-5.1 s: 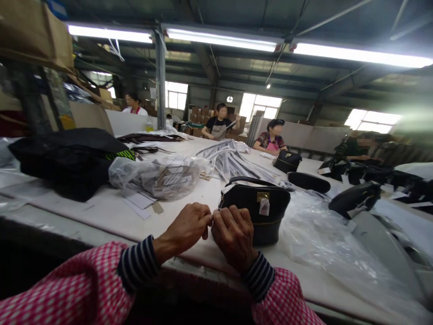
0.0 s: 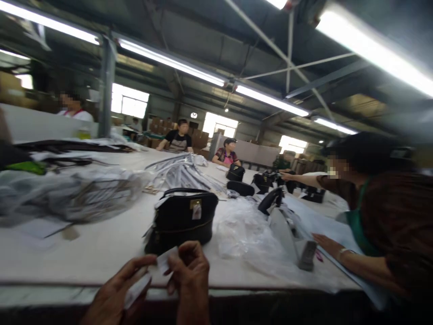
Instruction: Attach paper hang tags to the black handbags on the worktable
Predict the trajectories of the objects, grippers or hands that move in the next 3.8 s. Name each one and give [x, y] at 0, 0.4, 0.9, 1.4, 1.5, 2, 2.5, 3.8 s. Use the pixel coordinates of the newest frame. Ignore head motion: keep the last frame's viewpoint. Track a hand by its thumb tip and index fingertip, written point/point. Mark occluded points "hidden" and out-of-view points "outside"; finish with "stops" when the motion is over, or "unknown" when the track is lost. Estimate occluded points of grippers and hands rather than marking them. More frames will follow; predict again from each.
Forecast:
black handbag with gold clasp: [183, 220] [183, 220] [183, 220] [183, 220] [183, 220] [183, 220] [186, 227] [174, 232]
small white paper tag: [167, 260] [158, 263] [152, 267] [166, 251] [168, 251] [155, 259] [146, 234] [150, 236]
left hand: [156, 267]/[152, 258] [146, 256]/[145, 262] [149, 259]/[145, 266] [147, 265]/[147, 254] [145, 260]/[151, 256] [153, 260]/[152, 270] [147, 232]/[146, 242] [148, 236]/[147, 243]
right hand: [169, 254]/[177, 254] [159, 255]/[168, 251] [152, 263]/[163, 255] [167, 248]/[178, 243] [168, 248]/[179, 242] [198, 221]/[204, 209] [204, 204]/[208, 208] [174, 212]/[174, 217]

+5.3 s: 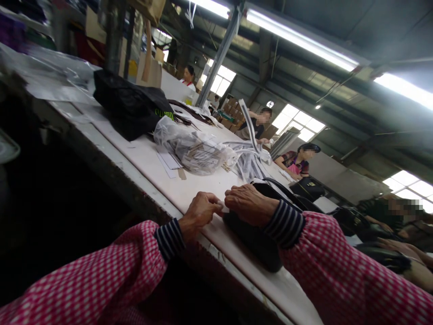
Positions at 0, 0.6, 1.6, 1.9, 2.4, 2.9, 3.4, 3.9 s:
black handbag with gold clasp: [257, 233] [263, 233] [269, 233] [267, 233] [267, 233] [266, 234] [270, 231] [279, 227]
small white paper tag: [224, 208] [225, 206] [234, 206] [234, 204] [233, 202] [233, 199] [233, 198] [234, 201]
left hand: [221, 210]/[224, 209] [228, 208]/[227, 208] [243, 204]/[234, 208] [246, 202]/[238, 209] [247, 202]/[238, 207] [247, 201]/[240, 208] [243, 196]/[237, 208] [234, 202]/[237, 204]
right hand: [235, 209]/[232, 210] [229, 211]/[233, 213] [236, 203]/[237, 207] [235, 203]/[238, 206] [235, 201]/[238, 204] [238, 199]/[234, 196] [236, 203]/[236, 204] [237, 203]/[239, 207]

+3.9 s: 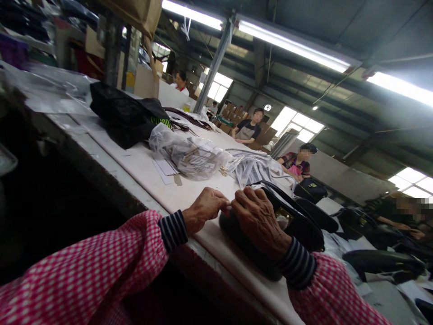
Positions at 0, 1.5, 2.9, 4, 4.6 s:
small white paper tag: [229, 206] [229, 207] hidden [232, 193] [228, 199]
left hand: [229, 207]/[231, 209] [232, 204]/[231, 206] [231, 207]/[230, 213] [230, 202]/[236, 188] [231, 203]/[233, 203]
right hand: [231, 208]/[234, 212] [236, 213]/[235, 214] [240, 205]/[235, 206] stops

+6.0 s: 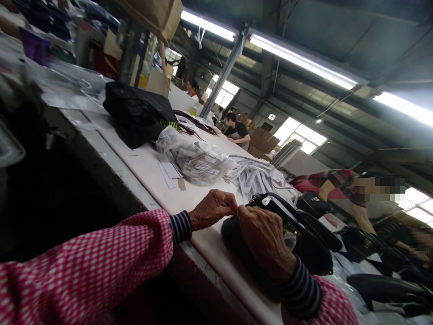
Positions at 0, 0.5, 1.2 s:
right hand: [246, 216]/[243, 221] [244, 218]/[240, 225] [236, 219]/[236, 226]

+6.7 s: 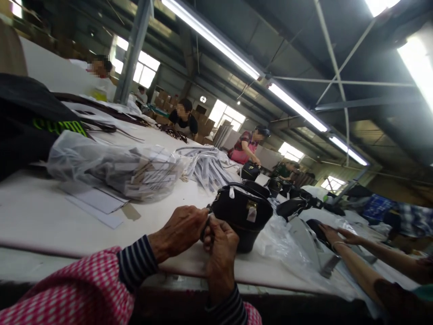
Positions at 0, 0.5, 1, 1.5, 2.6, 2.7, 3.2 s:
black handbag with gold clasp: [242, 215] [234, 208] stops
left hand: [203, 217]/[202, 226] [207, 217]/[203, 233] [209, 222]/[209, 238] [200, 223]/[199, 232] [196, 228]/[199, 228] [194, 229]/[200, 227] [222, 219]/[213, 234]
right hand: [213, 214]/[211, 224] [210, 219]/[210, 225] [210, 218]/[206, 223] [217, 226]/[208, 223] [217, 211]/[215, 230] [215, 211]/[211, 227] [217, 217]/[209, 229]

